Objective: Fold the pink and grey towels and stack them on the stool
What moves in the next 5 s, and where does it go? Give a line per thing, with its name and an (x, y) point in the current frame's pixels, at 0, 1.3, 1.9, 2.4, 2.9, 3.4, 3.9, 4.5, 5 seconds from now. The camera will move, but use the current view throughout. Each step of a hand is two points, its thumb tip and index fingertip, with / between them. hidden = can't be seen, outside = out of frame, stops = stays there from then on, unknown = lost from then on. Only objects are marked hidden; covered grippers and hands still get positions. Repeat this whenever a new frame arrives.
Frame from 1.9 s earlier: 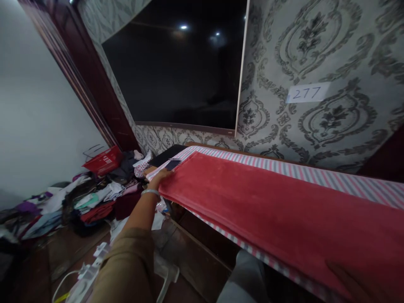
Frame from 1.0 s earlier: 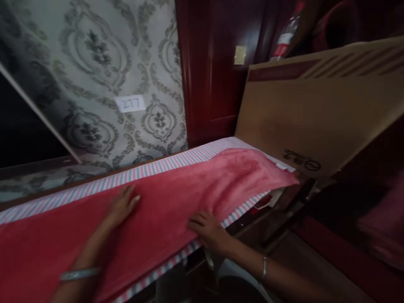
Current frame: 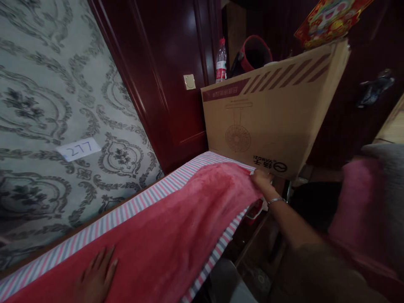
pink towel: hidden hidden (163, 256) (193, 227) (166, 224) (161, 227) (160, 225) (194, 220) (187, 209)
left hand: (113, 264)/(113, 247) (114, 262)/(114, 247) (178, 196)/(177, 205) (190, 158)/(192, 156) (244, 181)/(248, 170) (242, 174)/(248, 171) (241, 177)/(246, 171) (229, 139)/(227, 140) (199, 122)/(198, 123)

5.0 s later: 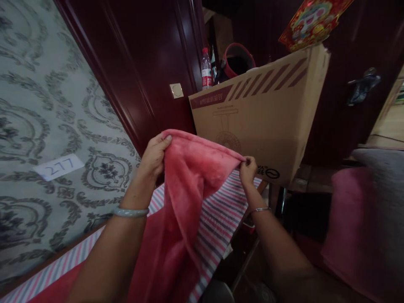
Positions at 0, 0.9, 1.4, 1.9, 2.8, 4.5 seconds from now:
pink towel: (174, 227) (184, 258) (150, 285) (159, 263) outside outside
left hand: (176, 136)/(176, 137) (229, 151)/(236, 146) (161, 216)/(163, 218) (162, 196)/(164, 197) outside/(194, 293) outside/(69, 284)
right hand: (240, 162)/(241, 160) (227, 165)/(228, 158) (248, 167)/(250, 166) (243, 164)/(246, 159) (242, 156)/(244, 154) (237, 122)/(240, 114)

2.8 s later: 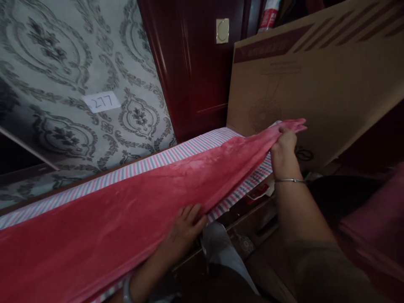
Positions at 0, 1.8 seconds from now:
pink towel: (139, 215) (136, 196)
left hand: (194, 222)/(206, 216) (120, 186)/(127, 179)
right hand: (279, 126)/(281, 123) (305, 73)/(314, 61)

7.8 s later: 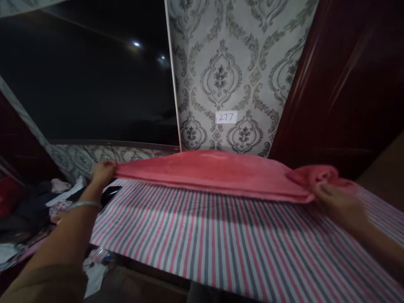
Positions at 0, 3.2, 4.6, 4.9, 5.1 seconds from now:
pink towel: (227, 174) (231, 174) (210, 195) stops
left hand: (119, 166)/(117, 166) (202, 161)/(204, 159) (216, 222)/(223, 222) (226, 224)/(231, 221) (224, 224)/(232, 224)
right hand: (318, 197)/(305, 195) outside unknown

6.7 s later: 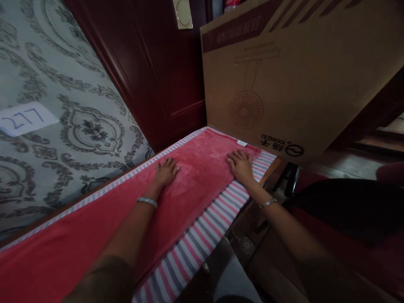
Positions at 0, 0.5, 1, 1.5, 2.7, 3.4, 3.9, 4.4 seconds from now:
pink towel: (155, 219) (162, 205) (173, 196) (160, 204) (195, 180) (162, 212) (162, 212) (132, 242)
left hand: (178, 168)/(177, 161) (179, 150)/(175, 155) (177, 148)/(176, 150) (170, 154)/(167, 156) (205, 126)/(205, 126) (186, 143)/(185, 139) (88, 238)/(90, 227) (63, 228)/(70, 218)
right hand: (230, 159)/(227, 155) (230, 158)/(227, 157) (231, 158)/(230, 155) (231, 158)/(230, 155) (230, 161)/(233, 151) (231, 162)/(234, 154) (230, 163)/(234, 158) (174, 165)/(169, 164)

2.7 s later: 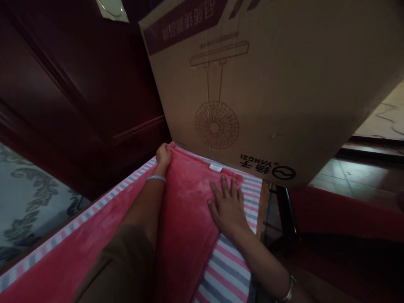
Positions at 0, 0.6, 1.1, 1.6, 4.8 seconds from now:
pink towel: (161, 240) (123, 283) (123, 283) outside hidden
left hand: (170, 150)/(171, 149) (143, 179)/(142, 172) unknown
right hand: (209, 199)/(210, 183) (210, 200)/(212, 186) (210, 206)/(213, 192) (113, 237)/(106, 233) outside

